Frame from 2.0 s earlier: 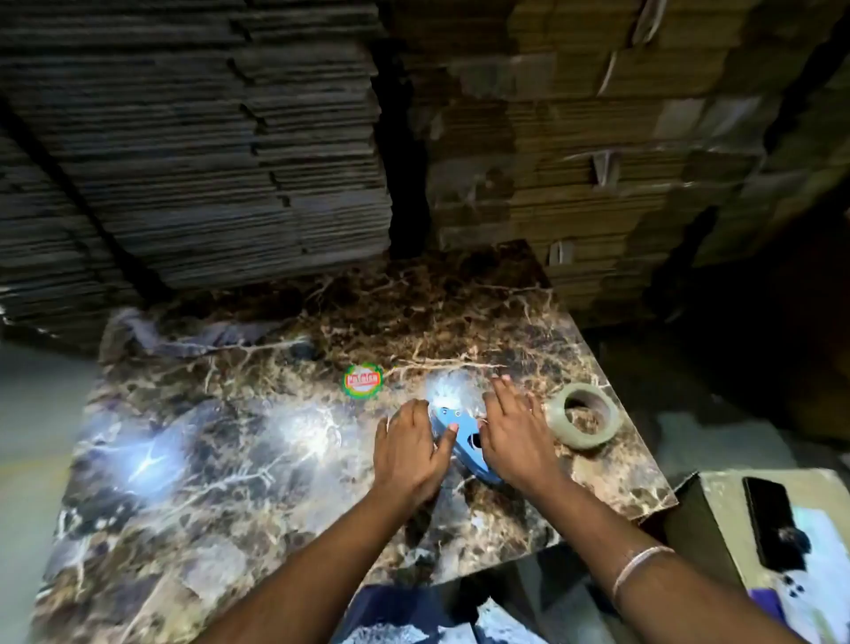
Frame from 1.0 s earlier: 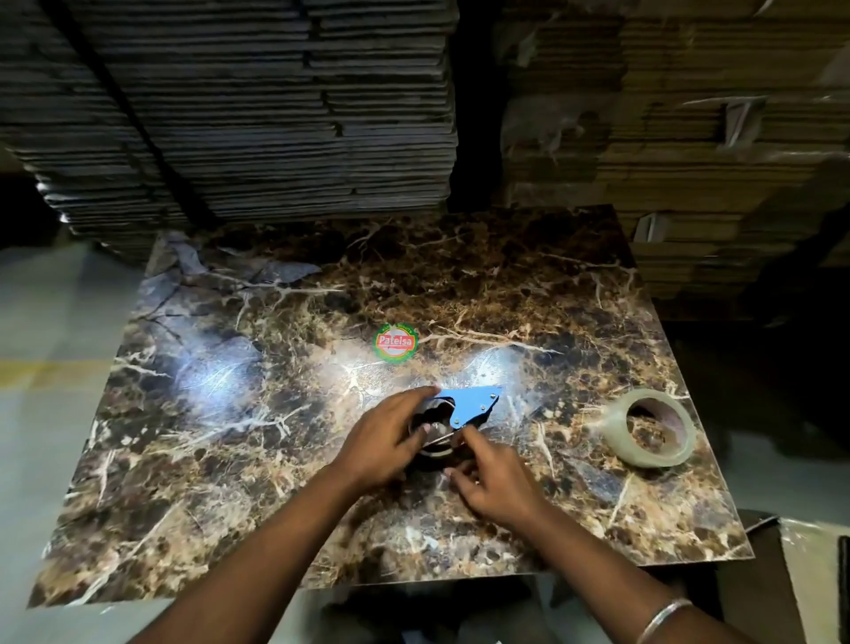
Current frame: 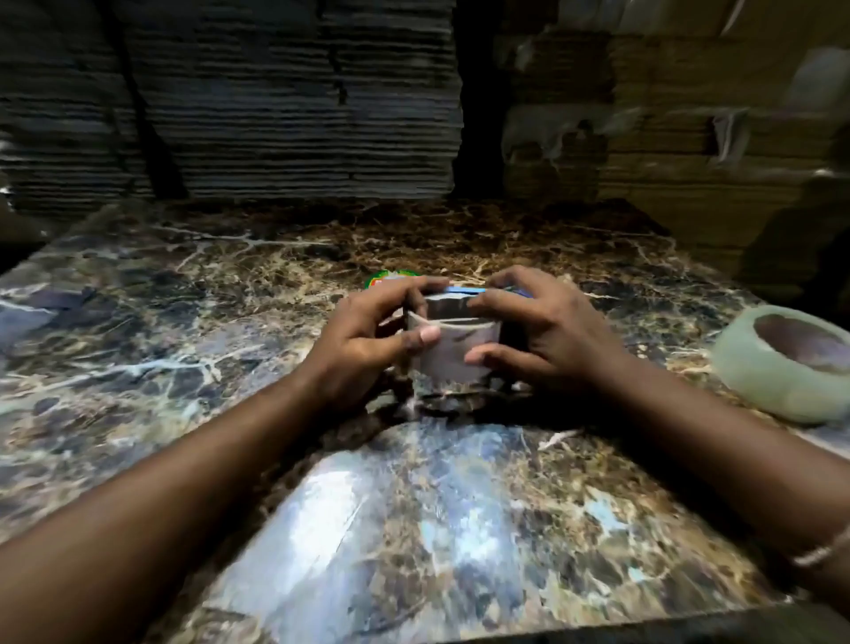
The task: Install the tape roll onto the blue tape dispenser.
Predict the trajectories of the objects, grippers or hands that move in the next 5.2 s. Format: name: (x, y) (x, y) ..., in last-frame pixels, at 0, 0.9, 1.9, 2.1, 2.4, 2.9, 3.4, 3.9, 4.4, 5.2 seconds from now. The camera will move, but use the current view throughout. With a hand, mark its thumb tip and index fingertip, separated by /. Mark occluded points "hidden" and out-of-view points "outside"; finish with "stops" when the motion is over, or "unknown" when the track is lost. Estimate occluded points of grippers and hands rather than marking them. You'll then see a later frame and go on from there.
blue tape dispenser: (460, 300) (405, 356) (382, 360) (386, 361) (383, 357) (411, 340) (422, 341) (410, 360) (397, 361) (397, 368)
empty white tape core: (453, 344) (393, 311) (376, 303) (371, 303) (377, 300) (419, 277) (430, 280) (420, 290) (393, 293) (399, 295)
left hand: (435, 332)/(427, 328) (379, 289)/(378, 285) (370, 348)/(372, 291) (381, 363)/(377, 262) (377, 360)/(379, 267) (376, 364)/(372, 271) (380, 373)/(378, 278) (378, 357)/(365, 352) (341, 257)/(368, 268) (373, 287)/(404, 271)
right hand: (464, 343)/(464, 305) (401, 256)/(393, 299) (400, 325)/(411, 284) (397, 339)/(409, 294) (400, 337)/(417, 299) (448, 272)/(469, 262) (474, 273)/(479, 280) (448, 275)/(459, 287) (421, 272)/(412, 263) (392, 318)/(401, 248)

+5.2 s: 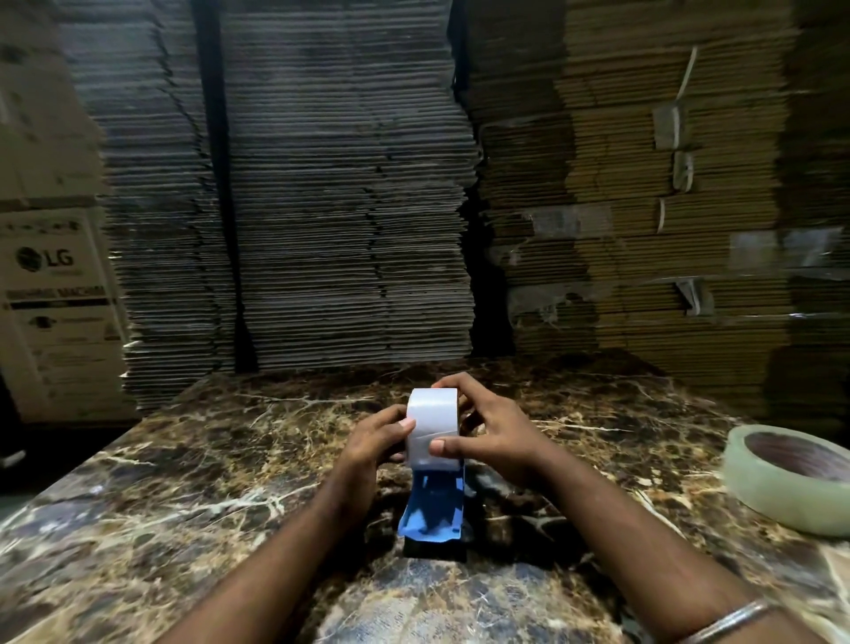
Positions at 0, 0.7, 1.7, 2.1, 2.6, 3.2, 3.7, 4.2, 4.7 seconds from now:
blue tape dispenser: (434, 491) (435, 480) (434, 482) (437, 481) (436, 490) (427, 483) (431, 472) (426, 463) (423, 458)
empty white tape core: (433, 426) (485, 414) (502, 411) (517, 410) stops
left hand: (414, 420)/(436, 411) (421, 442)/(434, 413) (420, 437)/(434, 415) (424, 436)/(429, 414) (426, 418)/(401, 401) (418, 478)/(413, 433) (426, 512)/(426, 435) (401, 503)/(401, 442) (388, 495)/(391, 436)
right hand: (428, 446)/(433, 393) (486, 424)/(473, 391) (499, 427)/(503, 400) (439, 433)/(441, 375) (429, 459)/(430, 403) (424, 458)/(444, 400) (457, 489)/(445, 397) (462, 482)/(454, 397) (458, 485)/(458, 405)

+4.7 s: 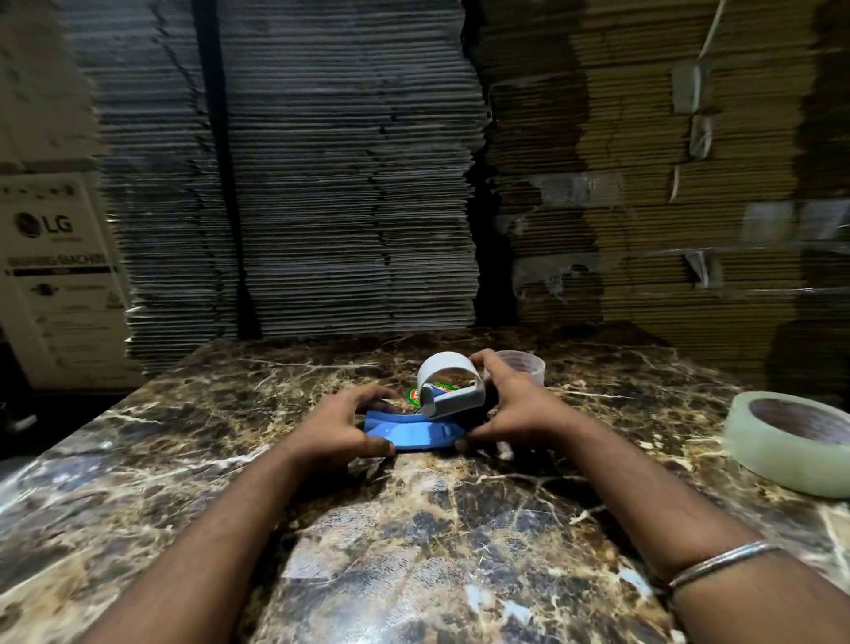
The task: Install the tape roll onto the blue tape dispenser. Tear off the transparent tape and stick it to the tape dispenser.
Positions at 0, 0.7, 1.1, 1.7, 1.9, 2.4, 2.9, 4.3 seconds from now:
transparent tape roll: (792, 444) (792, 444) (792, 444) (792, 444) (792, 444) (802, 429) (639, 400) (620, 432)
left hand: (391, 453)/(395, 398) (464, 339)/(450, 303) (545, 366)/(541, 345) (567, 400)/(555, 363) (569, 405)/(558, 370) (571, 412)/(572, 400) (639, 433)/(634, 416) (636, 437)/(629, 409)
right hand: (461, 445)/(462, 369) (509, 316)/(508, 325) (589, 301)/(573, 315) (645, 356)/(649, 360) (713, 400)/(734, 386) (735, 440)/(758, 427) (649, 411)/(656, 404) (611, 374)/(624, 382)

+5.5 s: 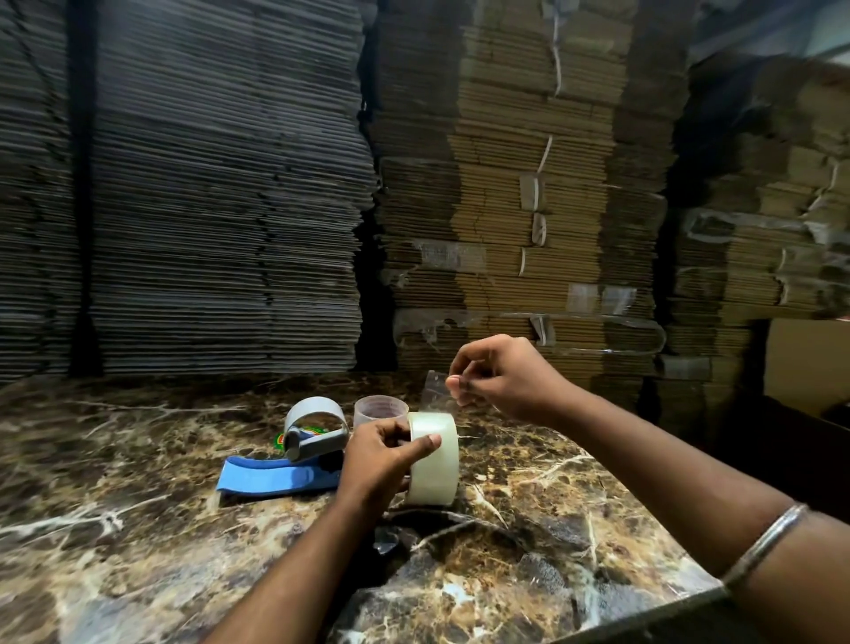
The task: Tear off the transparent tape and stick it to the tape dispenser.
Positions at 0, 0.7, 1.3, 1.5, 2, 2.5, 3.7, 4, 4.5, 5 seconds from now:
blue tape dispenser: (291, 462) (291, 462) (291, 462) (291, 462) (291, 462) (291, 462) (291, 462) (291, 462) (313, 466) (306, 460)
transparent tape roll: (432, 459) (437, 467) (445, 476) (447, 480) (452, 483) (447, 479) (459, 478) (466, 483) (462, 481) (394, 437)
left hand: (437, 440)/(432, 442) (445, 436)/(435, 407) (459, 453)/(458, 401) (464, 460)/(466, 409) (468, 463)/(470, 410) (463, 461)/(463, 399) (419, 426)/(415, 423) (378, 398)/(371, 390) (350, 410)/(340, 417) (326, 398)/(323, 404)
right hand: (450, 381)/(452, 385) (453, 373)/(458, 380) (456, 382)/(462, 387) (459, 393)/(466, 399) (461, 406)/(465, 407) (496, 372)/(480, 387) (436, 508)/(440, 442) (438, 508)/(444, 442) (439, 490)/(441, 442) (361, 438)/(389, 413)

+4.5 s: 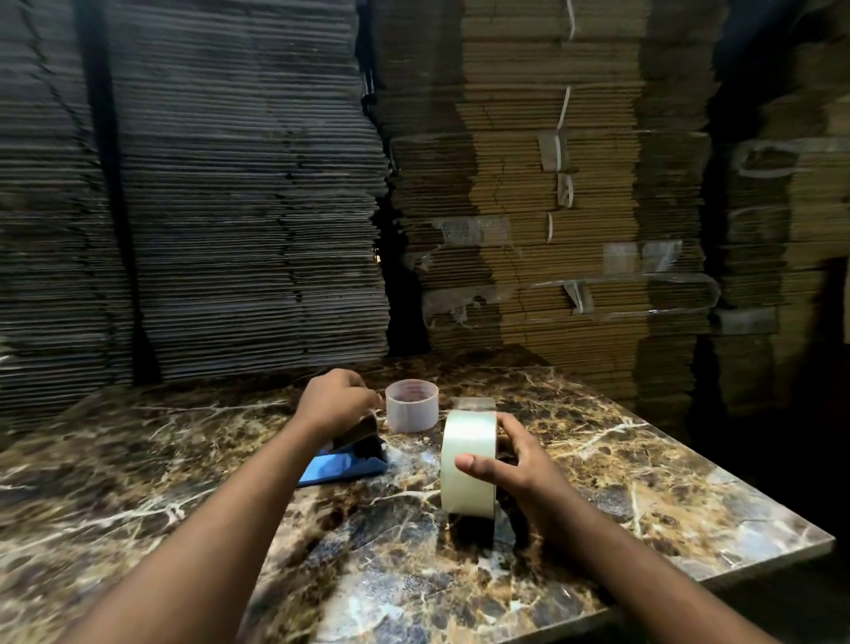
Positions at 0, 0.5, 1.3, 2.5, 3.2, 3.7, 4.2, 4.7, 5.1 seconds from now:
blue tape dispenser: (340, 454) (327, 445) (277, 471) (277, 500) (308, 502) (282, 507) (271, 509) (265, 512) (285, 510)
transparent tape roll: (469, 462) (405, 431) (354, 434) (361, 431) (353, 439) (329, 445) stops
left hand: (378, 397)/(369, 405) (352, 387)/(350, 393) (321, 382)/(338, 400) (335, 420)/(358, 410) (329, 414)/(339, 403) (310, 394)/(337, 409) (296, 408)/(295, 416) (296, 399)/(310, 413) (290, 409)/(307, 410)
right hand: (463, 470)/(466, 422) (384, 423)/(413, 397) (306, 461)/(390, 387) (310, 456)/(397, 386) (383, 384)/(373, 404) (361, 380)/(366, 408) (357, 393)/(363, 426) (375, 437)/(367, 433) (378, 443)/(369, 441)

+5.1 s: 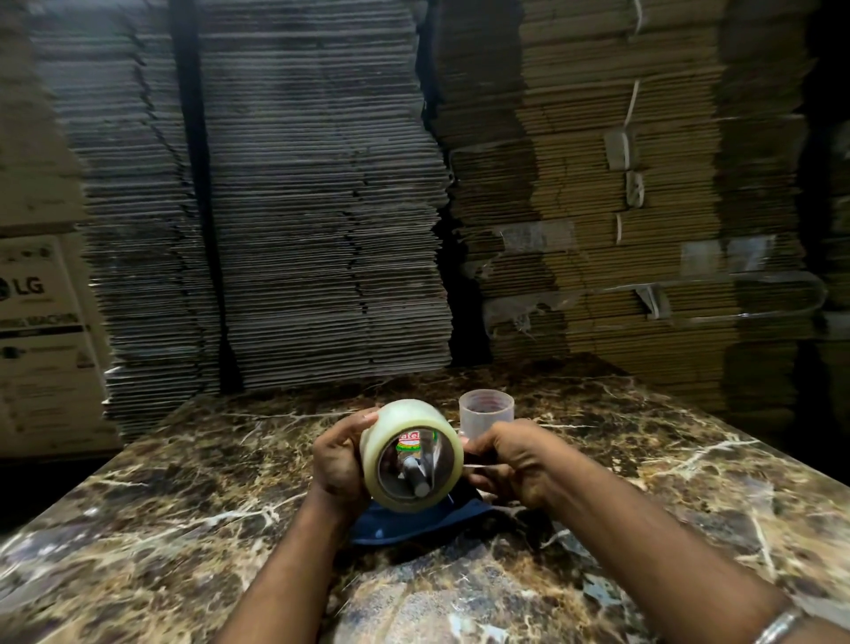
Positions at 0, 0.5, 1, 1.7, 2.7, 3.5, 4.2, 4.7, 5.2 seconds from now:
blue tape dispenser: (416, 519) (413, 518) (413, 520) (415, 511) (421, 507) (427, 491) (429, 492) (429, 490) (411, 473)
transparent tape roll: (412, 455) (409, 457) (409, 457) (399, 453) (398, 450) (392, 442) (401, 440) (404, 438) (383, 427)
left hand: (378, 417)/(396, 419) (397, 407)/(415, 417) (379, 415)/(405, 426) (362, 426)/(386, 425) (384, 418)/(405, 415) (371, 417)/(407, 408) (384, 419)/(408, 408) (381, 409)/(404, 404) (356, 394)/(376, 391)
right hand: (462, 454)/(453, 451) (492, 432)/(486, 431) (475, 465)/(473, 472) (480, 462)/(474, 466) (475, 459)/(474, 459) (469, 437)/(452, 448) (472, 439)/(450, 448) (470, 439)/(451, 443) (498, 414)/(490, 420)

